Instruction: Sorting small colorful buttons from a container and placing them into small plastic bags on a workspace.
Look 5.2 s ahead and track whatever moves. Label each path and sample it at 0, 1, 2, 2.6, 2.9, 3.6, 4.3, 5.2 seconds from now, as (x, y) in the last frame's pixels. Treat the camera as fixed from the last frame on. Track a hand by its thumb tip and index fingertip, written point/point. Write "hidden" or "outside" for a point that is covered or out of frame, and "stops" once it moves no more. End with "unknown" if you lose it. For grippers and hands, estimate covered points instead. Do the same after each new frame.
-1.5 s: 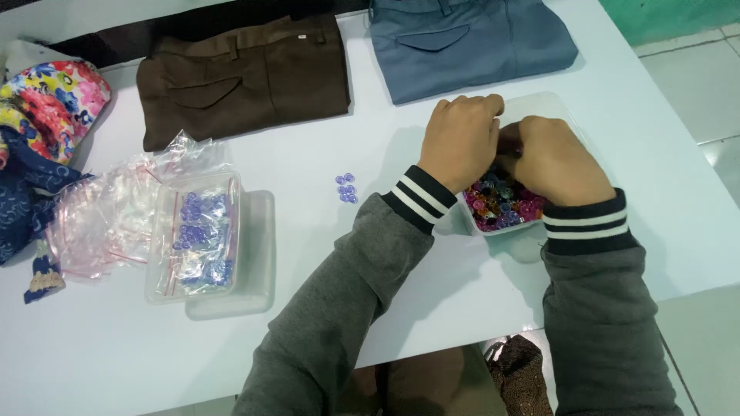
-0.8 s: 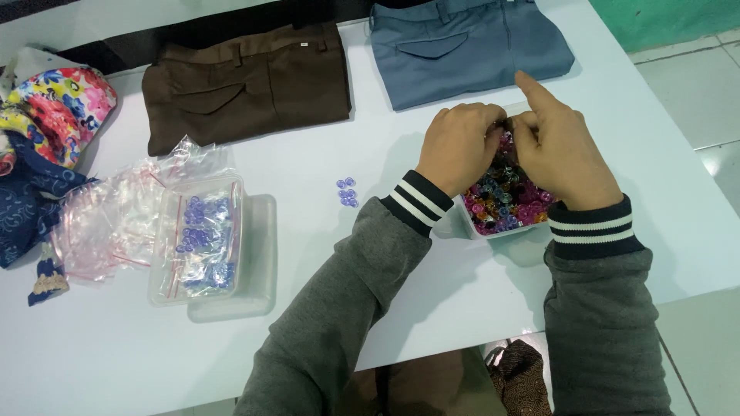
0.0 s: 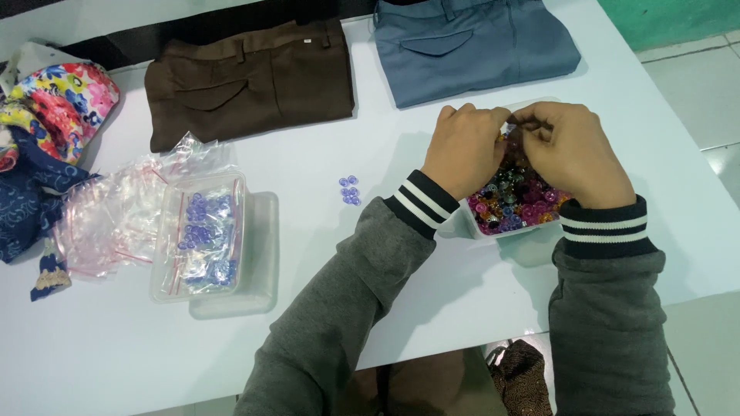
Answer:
translucent purple button: hidden hidden hidden hidden hidden (498, 135) (508, 120) (362, 204)
left hand: (498, 139)/(499, 131) (494, 128)/(511, 126) (479, 138)/(505, 123) (484, 133)/(500, 116) (481, 133)/(500, 123) (482, 129)/(505, 119) (480, 112)/(491, 93) (351, 215)/(354, 200)
right hand: (525, 135)/(506, 129) (504, 145)/(507, 134) (509, 148)/(501, 140) (503, 167)/(504, 159) (519, 146)/(500, 144) (512, 143)/(502, 144) (515, 124)/(507, 120) (362, 199)/(357, 201)

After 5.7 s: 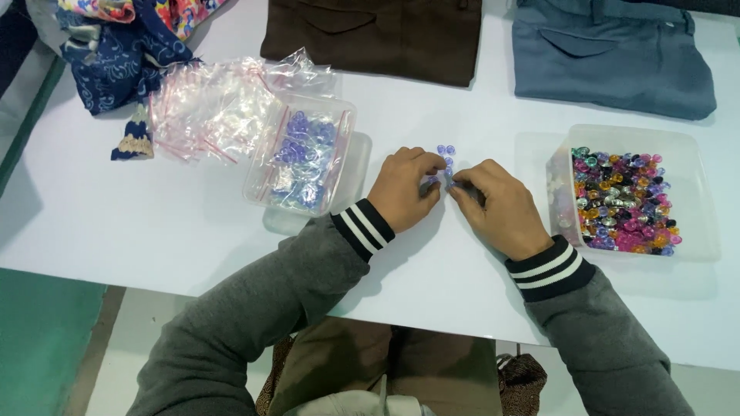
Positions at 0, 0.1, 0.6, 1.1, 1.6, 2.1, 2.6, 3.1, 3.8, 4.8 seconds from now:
small bunch of purple buttons: (446, 159) (446, 159) (442, 168) (440, 167) (419, 174) stops
left hand: (435, 185)/(442, 169) (433, 185)/(441, 172) (428, 182)/(438, 163) (423, 181)/(432, 157) (418, 173)/(419, 135) (408, 175)/(409, 142) (389, 210)/(395, 195) (385, 218)/(389, 207) (380, 209)/(386, 200) (369, 212)/(371, 203)
right hand: (455, 188)/(456, 181) (454, 187)/(455, 181) (455, 181)/(453, 172) (453, 179)/(449, 165) (451, 180)/(464, 141) (452, 185)/(480, 142) (448, 205)/(472, 171) (439, 227)/(460, 201) (404, 304)/(419, 296) unknown

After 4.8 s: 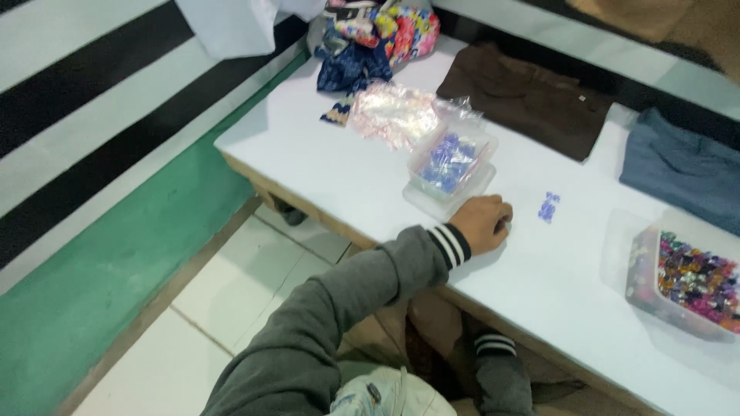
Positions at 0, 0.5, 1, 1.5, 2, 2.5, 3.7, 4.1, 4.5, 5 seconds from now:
small clear zip bag with red seal: hidden hidden hidden (402, 116) (600, 174) (580, 162) (580, 174) (581, 189) stops
left hand: (502, 228)/(505, 223) (487, 188)/(490, 191) (396, 136)/(395, 138) (413, 107)/(413, 108) (575, 160)/(577, 170) (582, 169)/(580, 161) (589, 171)/(577, 184) (585, 193)/(570, 199) (578, 197)/(604, 172) (581, 205)/(600, 170)

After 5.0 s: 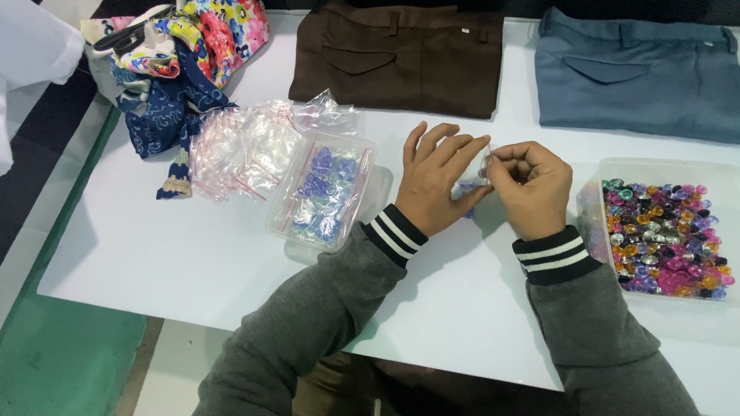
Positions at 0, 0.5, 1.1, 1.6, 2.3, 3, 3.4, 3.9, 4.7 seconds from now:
small clear zip bag with red seal: (476, 169) (444, 148) (445, 151) (446, 153) (463, 162) (447, 148) (449, 151) (467, 164) (448, 153)
left hand: (485, 185)/(486, 140) (468, 156)/(444, 130) (468, 157)/(445, 132) (469, 158)/(447, 134) (483, 173)/(466, 141) (470, 150)/(447, 127) (474, 157)/(450, 133) (485, 170)/(469, 139) (471, 155)/(448, 132)
right hand: (493, 159)/(492, 157) (484, 178)/(469, 167) (482, 177)/(473, 174) (480, 185)/(472, 187) (485, 149)/(484, 146) (475, 205)/(467, 203) (478, 202)/(470, 193) (493, 158)/(486, 150) (476, 214)/(464, 211)

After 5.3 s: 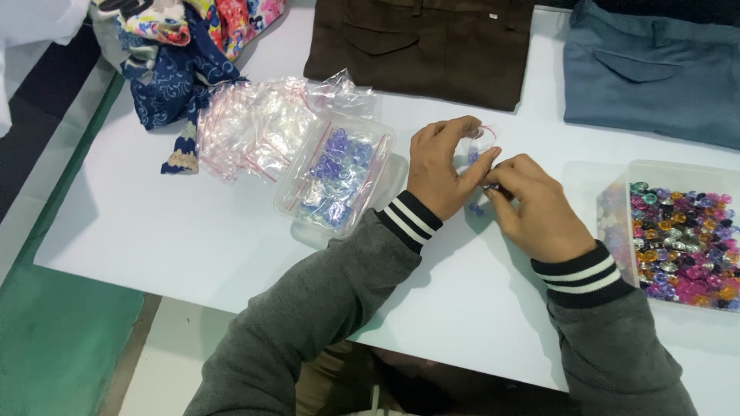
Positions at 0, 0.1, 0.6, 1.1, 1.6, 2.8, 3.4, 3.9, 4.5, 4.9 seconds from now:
small clear zip bag with red seal: (476, 147) (476, 148) (483, 153) (495, 163) (473, 145) (497, 173) (519, 173) (517, 174) (496, 185) (495, 178)
small bunch of purple buttons: (474, 156) (472, 157) (478, 160) (492, 168) (473, 152) (493, 181) (516, 186) (514, 181) (495, 200) (501, 189)
left hand: (496, 153)/(479, 126) (496, 151)/(479, 125) (505, 163)/(488, 126) (511, 172)/(502, 137) (496, 151)/(474, 118) (519, 189)/(517, 138) (514, 174)/(509, 171) (507, 171)/(505, 173) (484, 163)/(480, 167) (479, 162)/(472, 165)
right hand: (492, 190)/(483, 187) (492, 189)/(481, 185) (528, 157)/(525, 144) (515, 156)/(518, 137) (475, 212)/(478, 209) (511, 173)/(510, 172) (529, 160)/(518, 144) (555, 141)/(546, 141) (503, 177)/(505, 177) (484, 187)/(493, 177)

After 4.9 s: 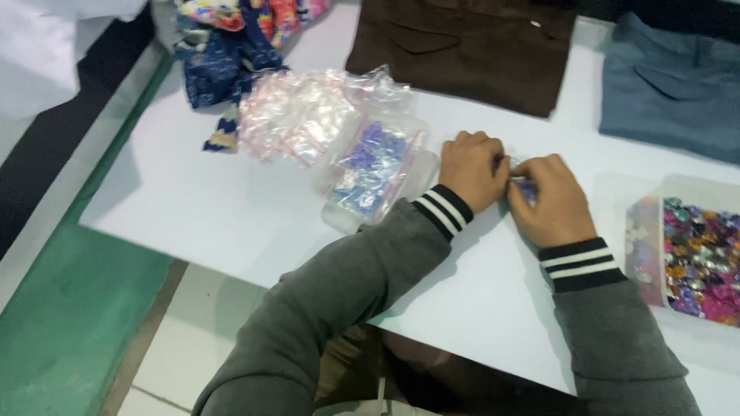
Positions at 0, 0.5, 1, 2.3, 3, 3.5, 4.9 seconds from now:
small clear zip bag with red seal: (519, 178) (523, 187) (521, 206) (377, 145) (375, 156) stops
small bunch of purple buttons: (525, 190) (523, 201) (523, 217) (381, 142) (376, 145) stops
left hand: (506, 159)/(499, 162) (517, 171)/(513, 172) (523, 196)/(514, 195) (369, 166)/(368, 134) (337, 187)/(323, 156) (455, 247)/(468, 236) (551, 242)/(542, 241)
right hand: (509, 184)/(519, 176) (523, 185)/(520, 170) (524, 202)/(527, 191) (393, 193)/(404, 154) (372, 199)/(380, 203) (480, 242)/(484, 239) (622, 286)/(624, 274)

